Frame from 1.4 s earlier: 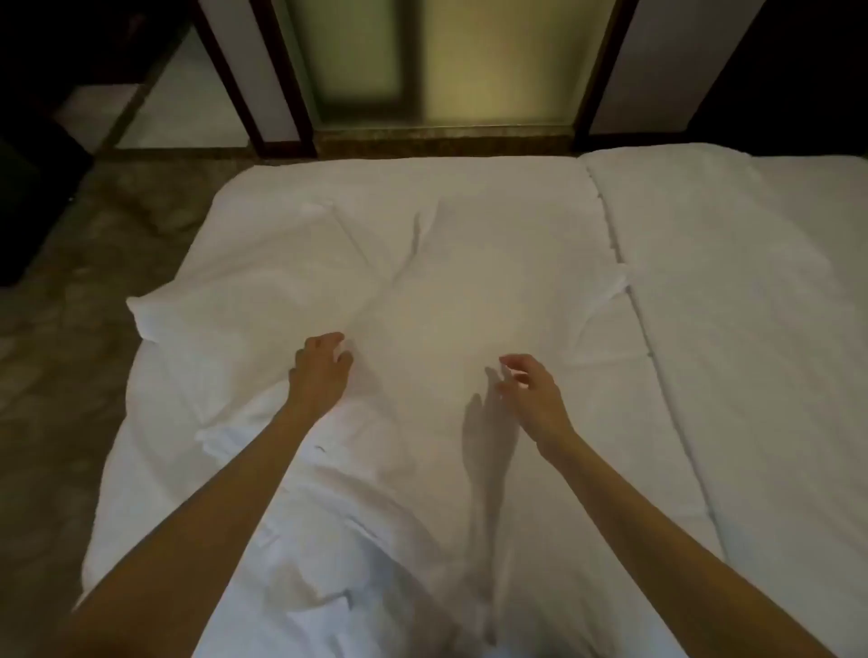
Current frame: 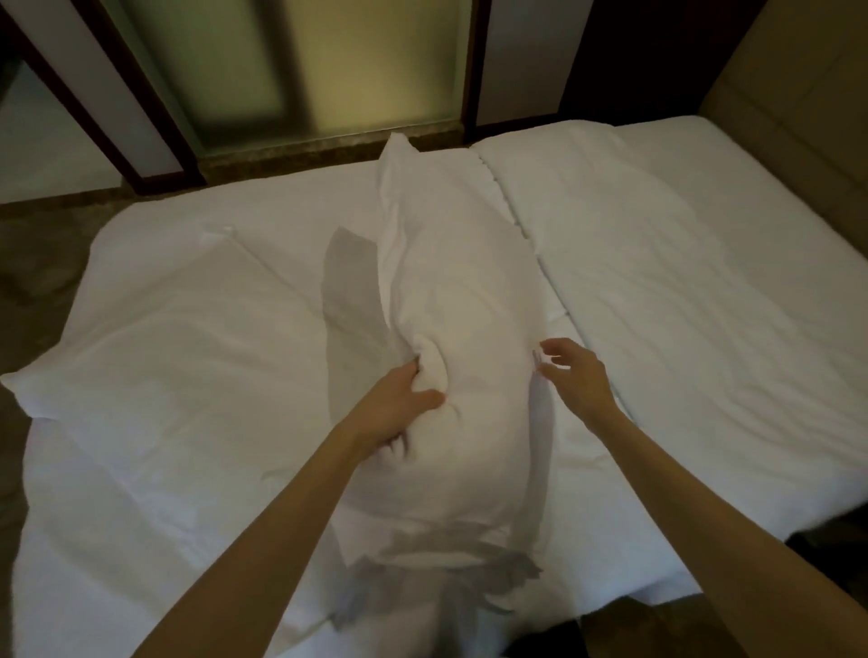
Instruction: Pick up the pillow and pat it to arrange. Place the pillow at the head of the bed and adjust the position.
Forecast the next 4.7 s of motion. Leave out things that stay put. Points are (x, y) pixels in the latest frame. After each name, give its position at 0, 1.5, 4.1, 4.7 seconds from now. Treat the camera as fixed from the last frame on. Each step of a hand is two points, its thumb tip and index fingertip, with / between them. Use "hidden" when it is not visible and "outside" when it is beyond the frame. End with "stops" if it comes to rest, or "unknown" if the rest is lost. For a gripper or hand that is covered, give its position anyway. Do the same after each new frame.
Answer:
white pillow: (454, 353) (625, 385) outside (798, 131)
left hand: (443, 392)/(429, 356) (550, 356)/(545, 367) (839, 42)/(861, 41) (801, 74)/(791, 82)
right hand: (539, 366)/(540, 348) (696, 368)/(712, 381) outside outside

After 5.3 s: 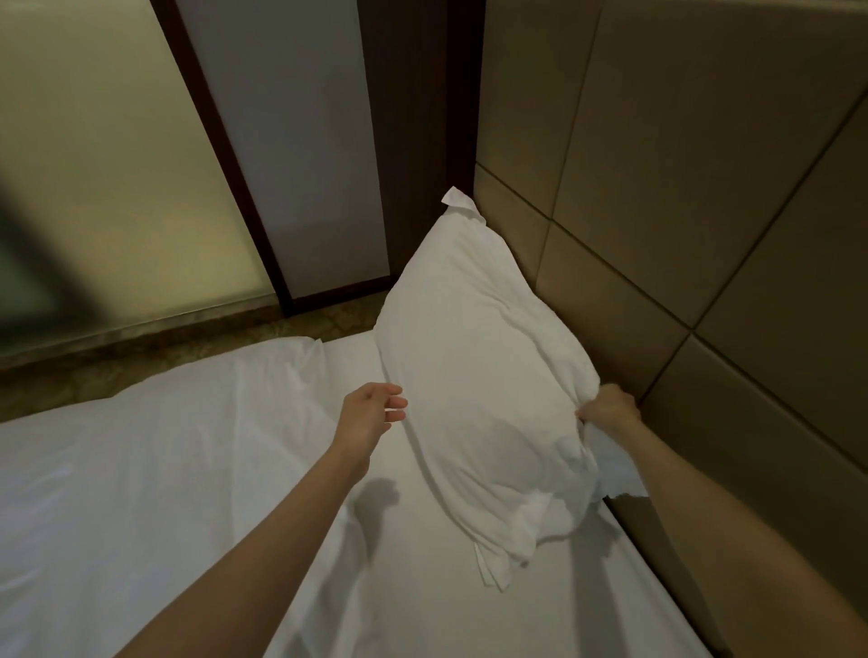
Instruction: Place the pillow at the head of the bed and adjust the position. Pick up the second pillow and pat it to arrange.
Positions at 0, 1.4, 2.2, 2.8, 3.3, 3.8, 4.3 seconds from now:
white pillow: (488, 387) (519, 383) (511, 364) stops
left hand: (380, 390)/(400, 391) (457, 436)/(484, 439) outside outside unknown
right hand: (578, 411)/(597, 405) (726, 383)/(730, 395) outside outside unknown

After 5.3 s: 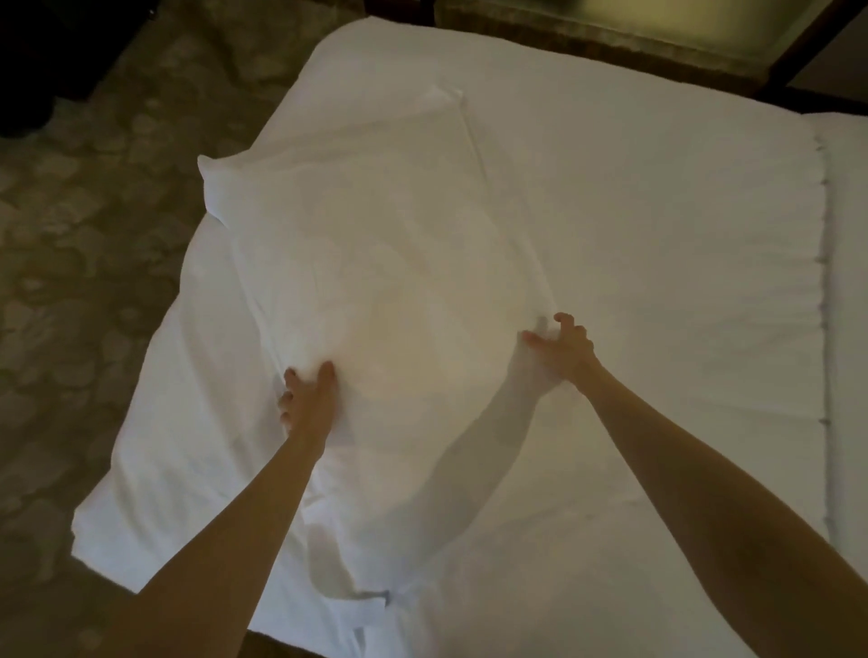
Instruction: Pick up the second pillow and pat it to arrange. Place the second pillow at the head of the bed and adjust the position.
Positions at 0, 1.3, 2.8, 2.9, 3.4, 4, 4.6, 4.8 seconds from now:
white pillow: (387, 319) (544, 407) outside outside outside outside outside outside
left hand: (325, 362)/(291, 371) (520, 393)/(471, 355) outside outside outside outside outside outside
right hand: (523, 331)/(556, 320) outside outside outside outside outside unknown

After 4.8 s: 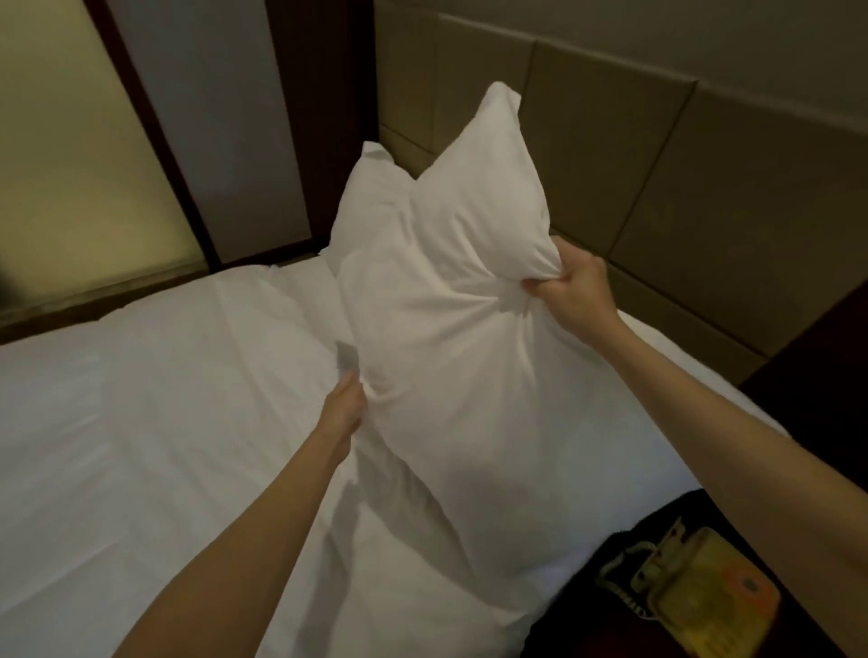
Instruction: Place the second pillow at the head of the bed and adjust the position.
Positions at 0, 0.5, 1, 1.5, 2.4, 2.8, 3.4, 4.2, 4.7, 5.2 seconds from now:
white pillow: (502, 366) (600, 394) (590, 396) (583, 380) (590, 371) (586, 371) (613, 373) (633, 366) (616, 369) (612, 356)
left hand: (366, 386)/(360, 369) (444, 355)/(435, 347) (446, 352)/(453, 350) (444, 341)/(458, 339) (457, 344)/(469, 344) (463, 350)/(476, 349) (499, 336)/(510, 335) (567, 284)/(573, 265) (558, 269)/(558, 268) (549, 244)/(550, 236)
right hand: (529, 280)/(521, 259) (589, 352)/(601, 318) (571, 365)/(590, 333) (555, 316)/(562, 312) (586, 341)/(596, 328) (596, 318)/(602, 319) (618, 338)/(625, 335) (668, 331)/(670, 334) (660, 327)/(652, 308) (679, 307)/(677, 311)

